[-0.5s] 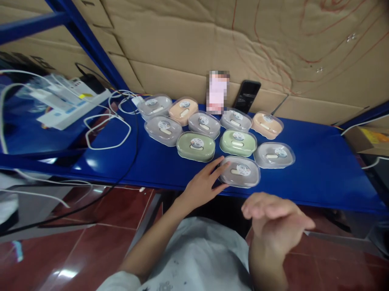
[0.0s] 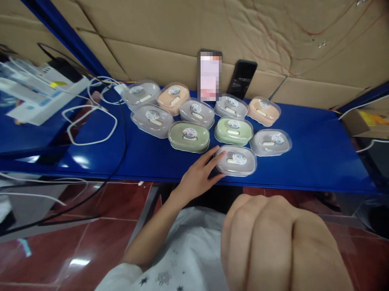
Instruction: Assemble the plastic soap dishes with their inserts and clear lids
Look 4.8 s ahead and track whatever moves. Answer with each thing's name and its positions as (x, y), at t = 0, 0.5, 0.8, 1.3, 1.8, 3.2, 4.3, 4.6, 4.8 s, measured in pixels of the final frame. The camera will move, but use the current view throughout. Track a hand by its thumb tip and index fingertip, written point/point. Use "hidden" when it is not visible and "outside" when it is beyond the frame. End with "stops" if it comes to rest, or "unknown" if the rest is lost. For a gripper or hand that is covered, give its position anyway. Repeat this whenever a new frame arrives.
gray soap dish insert: (236, 162) (236, 162) (236, 162) (230, 161) (231, 159) (292, 116) (300, 118) stops
clear soap dish lid: (236, 159) (236, 159) (236, 159) (230, 158) (286, 139) (305, 134) stops
cream soap dish base: hidden hidden hidden hidden hidden (260, 114) (260, 114) (251, 150) (252, 149)
clear soap dish lid: (234, 129) (234, 129) (234, 129) (234, 129) (234, 129) (239, 116) (240, 115) (262, 153) (243, 147)
green soap dish insert: (234, 133) (234, 133) (234, 133) (234, 133) (234, 133) (234, 133) (254, 132) (252, 130) (245, 133)
left hand: (223, 174)/(227, 152) (224, 175)/(226, 153) (222, 174)/(225, 153) (221, 172)/(223, 148) (226, 174)/(232, 166) (243, 138)/(253, 120) (223, 139)/(232, 123) (234, 163)/(248, 160) (242, 161)/(248, 154)

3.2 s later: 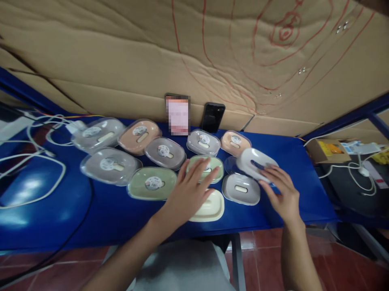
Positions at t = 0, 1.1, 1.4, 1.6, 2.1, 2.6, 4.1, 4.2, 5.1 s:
gray soap dish insert: (257, 164) (268, 162) stops
cream soap dish base: (208, 206) (208, 206) (214, 211) (216, 209) (204, 208) (196, 201) (192, 203) (192, 204) (188, 206)
clear soap dish lid: (205, 168) (199, 181) (228, 209) (210, 201) stops
green soap dish insert: (207, 171) (224, 174) (223, 170) (218, 172) (212, 175) stops
clear soap dish lid: (236, 142) (236, 142) (236, 142) (236, 142) (235, 140) (258, 142) stops
peach soap dish insert: (236, 145) (236, 145) (236, 145) (236, 145) (236, 145) (236, 144) (220, 138) stops
clear soap dish lid: (204, 141) (204, 141) (204, 141) (204, 141) (204, 141) (204, 141) (209, 137) (210, 133) (210, 133)
gray soap dish insert: (204, 144) (204, 144) (204, 144) (204, 144) (204, 144) (204, 144) (202, 144) (203, 143) (239, 143)
left hand: (211, 187)/(220, 170) (185, 201)/(191, 189) (202, 216)/(217, 210) (211, 212)/(218, 202) (214, 229)/(219, 210) (197, 221)/(208, 212) (196, 220)/(210, 210) (196, 220)/(209, 211) (192, 228)/(202, 223)
right hand: (260, 183)/(259, 172) (240, 185)/(233, 177) (236, 178)/(229, 178) (216, 182)/(212, 180) (240, 148)/(238, 135) (232, 152)/(230, 145) (199, 156)/(200, 152) (196, 155)/(200, 150) (221, 165)/(220, 150)

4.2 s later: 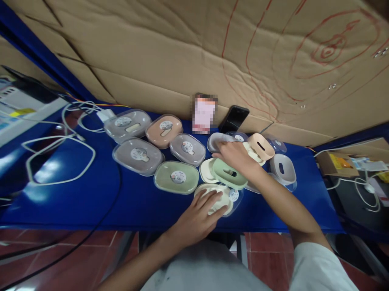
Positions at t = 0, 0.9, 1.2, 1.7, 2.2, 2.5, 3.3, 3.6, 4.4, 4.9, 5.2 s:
cream soap dish base: (213, 200) (211, 201) (210, 203) (208, 206) stops
gray soap dish insert: (221, 143) (260, 148) stops
clear soap dish lid: (177, 177) (177, 177) (177, 176) (207, 172) hidden hidden (215, 209) stops
green soap dish insert: (177, 179) (177, 179) (177, 179) (176, 181) (171, 178) (171, 185) (168, 198) stops
cream soap dish base: hidden hidden hidden hidden (176, 195) (174, 205) (164, 204) (163, 204) hidden hidden hidden
clear soap dish lid: (188, 148) (188, 148) (188, 148) (188, 148) (188, 148) (188, 148) (177, 148) (170, 145) stops
gray soap dish insert: (188, 150) (188, 150) (188, 150) (188, 150) (188, 150) (188, 150) (188, 150) (183, 153) (179, 160) (175, 163) (177, 168)
clear soap dish lid: (139, 155) (139, 155) (139, 155) (139, 155) (139, 155) (139, 155) (139, 155) (137, 157) (132, 152) (120, 152) (120, 152)
gray soap dish insert: (139, 158) (139, 158) (139, 158) (139, 158) (139, 158) (139, 158) (139, 158) (139, 158) (138, 163) (138, 164) (143, 165)
left hand: (213, 215)/(227, 208) (211, 222)/(221, 219) (169, 194)/(172, 179) (174, 203)/(180, 193) (171, 193)/(174, 187) (170, 200)/(174, 193) (165, 217)/(173, 215) (132, 183)/(144, 167) (129, 180)/(146, 169) (140, 175)/(143, 166) (143, 183)/(148, 171)
right hand: (216, 154)/(219, 149) (243, 167)/(243, 152) (186, 207)/(180, 191) (206, 189)/(197, 173) (189, 194)/(181, 180) (177, 204)/(171, 191) (191, 158)/(190, 143) (181, 166)/(181, 158) (172, 171)/(182, 163) (177, 162)/(178, 156) (170, 138)/(153, 126)

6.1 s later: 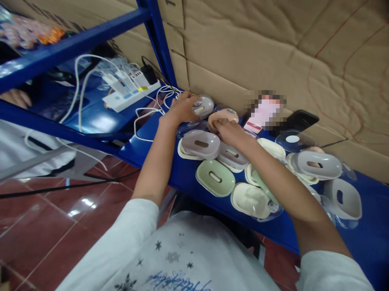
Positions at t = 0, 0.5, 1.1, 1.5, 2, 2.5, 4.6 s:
clear soap dish lid: (271, 208) (271, 208) (271, 208) (271, 208) (271, 208) (269, 212) (293, 231)
clear soap dish lid: (263, 205) (263, 205) (263, 205) (263, 205) (263, 205) (266, 206) (294, 230)
green soap dish insert: (215, 178) (215, 178) (215, 178) (215, 178) (215, 178) (215, 178) (204, 170)
peach soap dish insert: (221, 124) (224, 126) (223, 127) (223, 127) (230, 126) (230, 122) (226, 128)
clear soap dish lid: (199, 105) (197, 95) (198, 86) (199, 96) (200, 105) stops
gray soap dish insert: (202, 108) (202, 108) (203, 105) (235, 143) (241, 149) stops
left hand: (200, 118)/(201, 100) (198, 95)/(197, 93) (191, 86)/(193, 85) (206, 114)/(210, 110) (226, 132)/(227, 131) (220, 136)/(228, 134) (210, 193)/(215, 191)

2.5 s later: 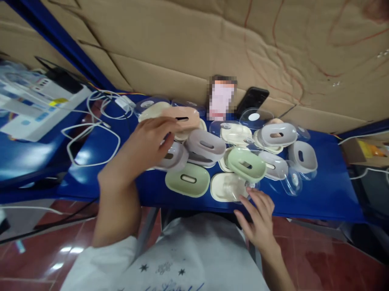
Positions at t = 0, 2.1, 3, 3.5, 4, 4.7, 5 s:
cream soap dish base: (229, 188) (229, 188) (230, 187) (230, 185) (229, 187) (225, 192) (225, 198)
clear soap dish lid: (249, 192) (269, 204) stops
green soap dish insert: (246, 163) (246, 163) (246, 163) (246, 163) (246, 163) (246, 163) (238, 186)
clear soap dish lid: (243, 190) (270, 202) stops
green soap dish insert: (188, 179) (173, 177) stops
left hand: (176, 137)/(185, 131) (187, 198)/(191, 194) (220, 208)/(226, 201) (226, 209)/(226, 210) (198, 212)/(204, 212) (213, 207)/(217, 208) (211, 207)/(216, 202)

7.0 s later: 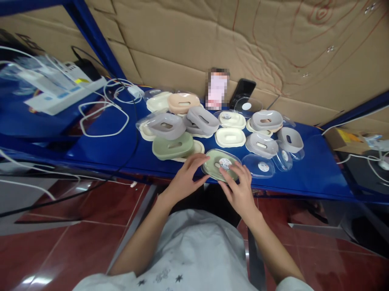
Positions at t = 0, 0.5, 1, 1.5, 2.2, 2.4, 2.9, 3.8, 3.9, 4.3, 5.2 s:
cream soap dish base: (220, 175) (222, 171) (232, 173) (314, 179) (317, 172) stops
gray soap dish insert: (262, 145) (262, 145) (262, 145) (262, 145) (262, 145) (262, 145) (262, 145) (259, 137) (259, 136) (252, 128) (235, 131)
clear soap dish lid: (259, 167) (259, 167) (259, 167) (259, 167) (258, 164) (253, 160) (249, 159) stops
green soap dish insert: (221, 167) (223, 163) (235, 164) (316, 172) (319, 165) stops
clear soap dish lid: (222, 164) (224, 162) (237, 163) (317, 171) (322, 164) stops
green soap dish insert: (173, 146) (173, 146) (173, 146) (173, 146) (173, 146) (173, 146) (173, 146) (173, 146) (173, 146) (173, 146) (211, 158)
cream soap dish base: (193, 150) (193, 150) (193, 150) (193, 150) (199, 157) (211, 161) (212, 165) (216, 165) (216, 165) (218, 164) (217, 170)
left hand: (208, 173)/(211, 159) (199, 182)/(193, 192) (198, 176)/(202, 177) (196, 178)/(199, 182) (194, 170)/(201, 167) (204, 176)/(215, 174) (204, 177)/(210, 175) (206, 175)/(211, 173) (207, 175)/(211, 173) (211, 175)/(213, 173) (209, 172)/(210, 164)
right hand: (222, 182)/(220, 168) (219, 181)/(221, 163) (238, 181)/(245, 166) (307, 174)/(325, 171) (257, 175)/(258, 164) (242, 174)/(243, 160) (246, 169)/(247, 154) (255, 142)/(256, 139) (259, 139)/(258, 138) (250, 136)/(247, 133) (223, 179)/(228, 158)

